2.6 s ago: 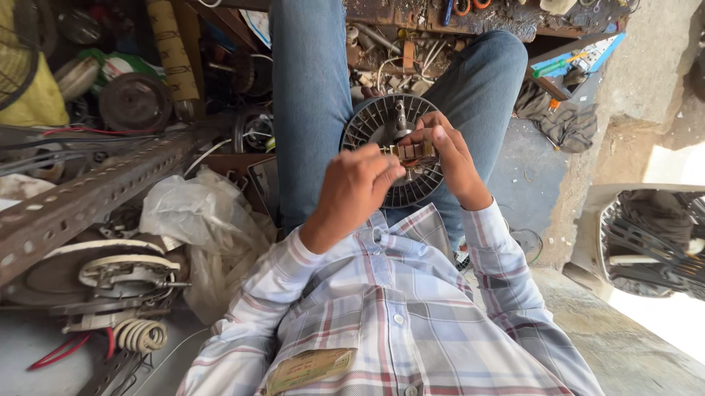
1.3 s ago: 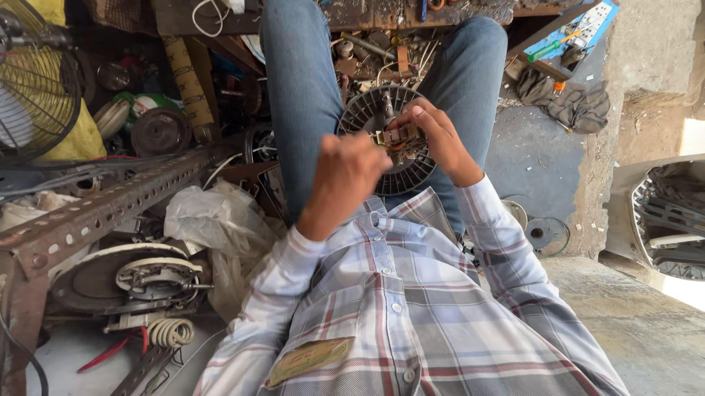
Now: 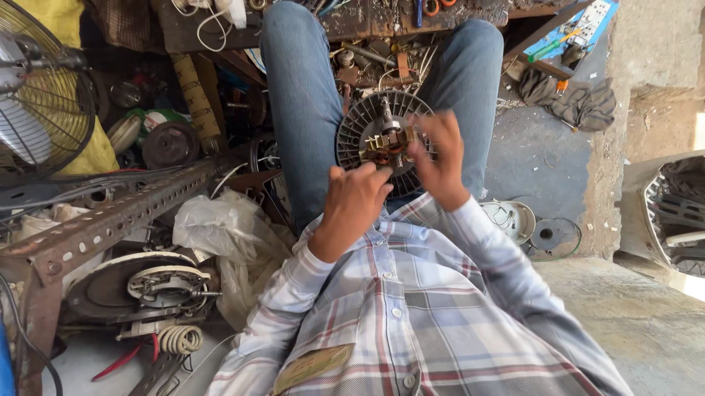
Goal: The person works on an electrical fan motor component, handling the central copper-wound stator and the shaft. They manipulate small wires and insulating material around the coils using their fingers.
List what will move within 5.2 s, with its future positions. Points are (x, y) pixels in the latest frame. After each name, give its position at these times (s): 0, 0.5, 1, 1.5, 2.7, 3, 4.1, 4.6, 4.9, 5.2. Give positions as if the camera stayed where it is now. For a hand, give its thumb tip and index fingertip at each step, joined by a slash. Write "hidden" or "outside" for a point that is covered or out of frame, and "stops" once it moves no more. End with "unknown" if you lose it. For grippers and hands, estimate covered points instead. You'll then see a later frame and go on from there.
copper-wound fan stator with shaft: (391, 142) (394, 143) (397, 136) (406, 149) (394, 144) (390, 142) (386, 145) (391, 138) stops
left hand: (393, 187)/(393, 174) (401, 105)/(392, 110) (389, 158)/(382, 157) (398, 149)/(392, 156) (404, 148)/(396, 154) (390, 108)/(380, 106) (387, 98)/(377, 97) (400, 185)/(396, 178) (393, 189)/(388, 184) (387, 180)/(381, 179)
right hand: (410, 141)/(414, 123) (397, 160)/(403, 158) (411, 110)/(400, 128) (398, 170)/(402, 163) (400, 166)/(404, 161) (420, 134)/(417, 118) (410, 141)/(415, 138) (418, 144)/(420, 126) (394, 176)/(391, 163) (384, 168)/(382, 157)

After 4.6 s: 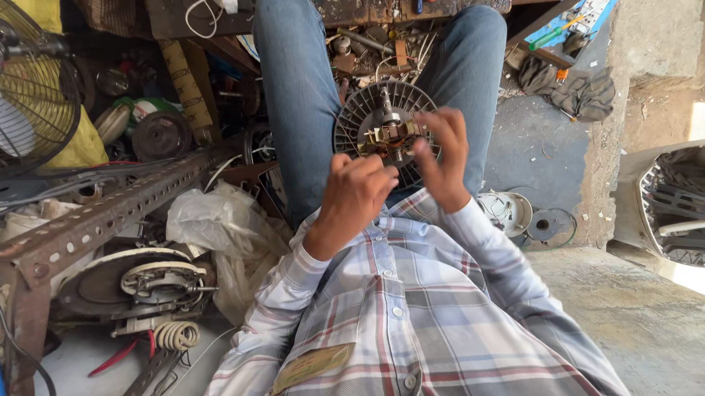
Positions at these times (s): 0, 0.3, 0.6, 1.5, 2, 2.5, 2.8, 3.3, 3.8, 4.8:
left hand: (399, 184)/(396, 177) (392, 188)/(388, 183) (386, 179)/(380, 178) (405, 205)/(401, 197) (402, 102)/(391, 106) (378, 117)/(367, 119) (394, 183)/(392, 171) (409, 101)/(400, 102) (388, 146)/(375, 146) (384, 100)/(371, 100)
right hand: (418, 142)/(421, 123) (393, 175)/(390, 162) (383, 166)/(381, 155) (399, 131)/(400, 115) (404, 145)/(406, 144) (420, 106)/(404, 119) (412, 150)/(408, 136) (403, 150)/(406, 148) (424, 106)/(402, 123) (424, 128)/(405, 126)

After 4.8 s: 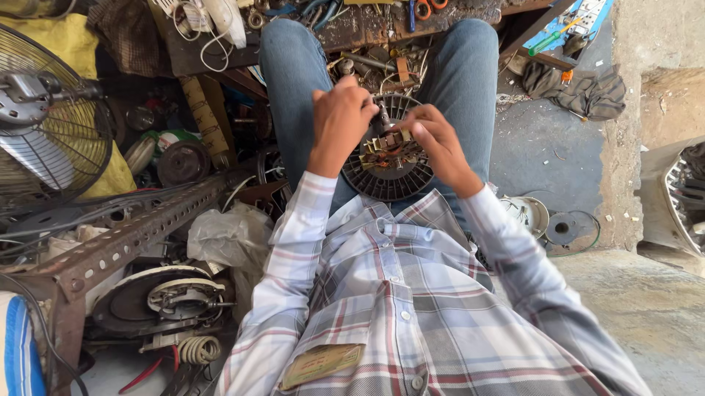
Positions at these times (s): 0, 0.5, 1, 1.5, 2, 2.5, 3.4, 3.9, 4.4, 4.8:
copper-wound fan stator with shaft: (388, 144) (389, 140) (389, 141) (392, 143) (392, 142) (389, 138) (377, 142) (372, 143) (394, 153) (396, 146)
left hand: (380, 109)/(367, 110) (383, 173)/(379, 158) (374, 151)/(371, 148) (393, 190)/(391, 181) (396, 110)/(387, 108) (378, 113)/(371, 115) (366, 111)/(360, 111) (369, 119)/(362, 122) (385, 173)/(378, 167) (397, 195)/(396, 185)
right hand: (418, 130)/(400, 131) (404, 115)/(389, 131) (405, 115)/(386, 130) (399, 176)/(394, 165) (405, 151)/(408, 149) (392, 153)/(394, 143) (393, 135)/(388, 141) (381, 125)/(379, 141) (411, 122)/(395, 146) (401, 180)/(391, 165)

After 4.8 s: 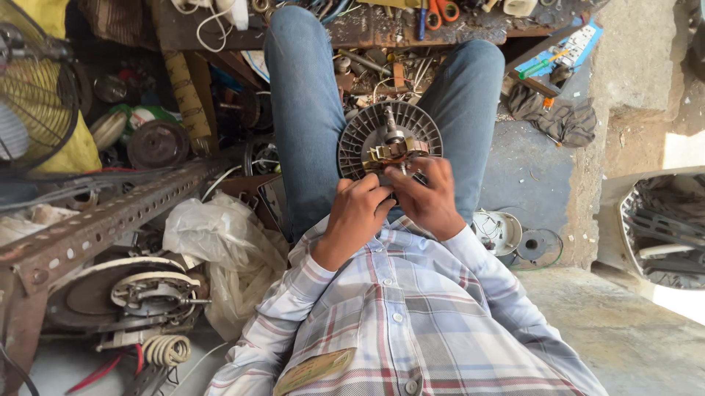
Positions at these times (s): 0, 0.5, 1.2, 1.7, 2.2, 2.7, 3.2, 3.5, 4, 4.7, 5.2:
left hand: (393, 201)/(393, 191) (395, 125)/(389, 126) (392, 202)/(392, 192) (401, 191)/(390, 194) (395, 113)/(385, 115) (401, 106)/(390, 109) (376, 143)/(368, 146) (397, 203)/(392, 195) (391, 121)/(381, 124) (396, 196)/(393, 195) (377, 118)/(367, 120)
right hand: (398, 186)/(391, 172) (404, 167)/(411, 164) (404, 188)/(399, 177) (392, 193)/(396, 184) (404, 170)/(410, 165) (404, 169)/(409, 169) (415, 121)/(398, 136) (400, 192)/(394, 179) (418, 152)/(421, 151) (401, 190)/(396, 179) (422, 147)/(418, 130)

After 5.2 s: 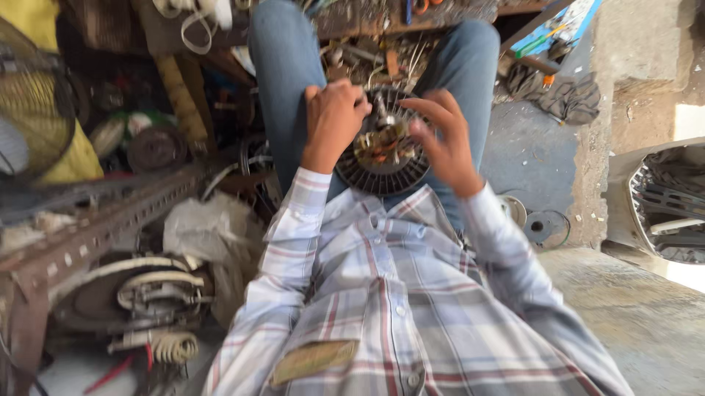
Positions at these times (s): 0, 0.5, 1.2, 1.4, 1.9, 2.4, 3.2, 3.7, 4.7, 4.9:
left hand: (371, 103)/(361, 105) (399, 185)/(396, 174) (368, 102)/(357, 103) (370, 130)/(363, 131) (391, 175)/(388, 171) (379, 104)/(370, 104) (392, 182)/(391, 172) (395, 106)/(383, 108) (372, 162)/(369, 161) (360, 141)/(356, 142)
right hand: (416, 129)/(413, 112) (412, 127)/(418, 122) (413, 127)/(406, 119) (408, 96)/(397, 115) (394, 173)/(396, 164) (414, 112)/(400, 121) (391, 166)/(389, 156) (399, 144)/(405, 144) (413, 158)/(419, 140) (402, 154)/(403, 132)

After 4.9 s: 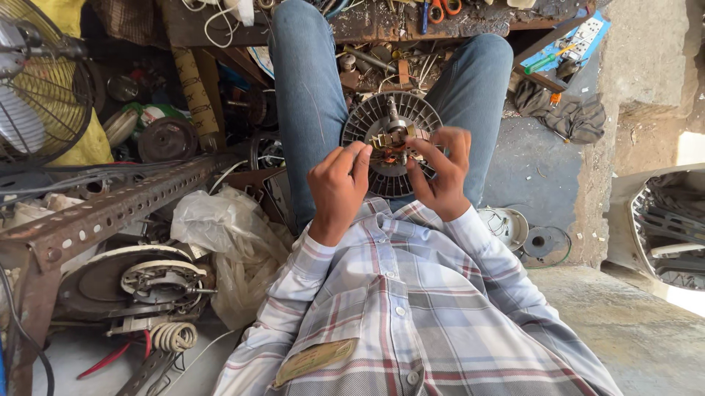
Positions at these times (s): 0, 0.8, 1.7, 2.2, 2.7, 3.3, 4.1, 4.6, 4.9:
copper-wound fan stator with shaft: (398, 141) (399, 140) (403, 134) (396, 143) (396, 136) (413, 141) (389, 135) (393, 130) (395, 131)
left hand: (368, 146)/(364, 146) (377, 154)/(373, 158) (399, 157)/(392, 159) (386, 112)/(379, 109) (389, 161)/(387, 155) (402, 135)/(397, 141) (380, 155)/(372, 154) (388, 179)/(382, 184) (393, 158)/(386, 169)
right hand: (408, 161)/(410, 140) (389, 124)/(385, 120) (404, 165)/(408, 159) (426, 128)/(408, 124) (415, 109)/(399, 127) (402, 153)/(408, 153) (401, 110)/(390, 121) (391, 169)/(394, 158) (396, 168)/(399, 157)

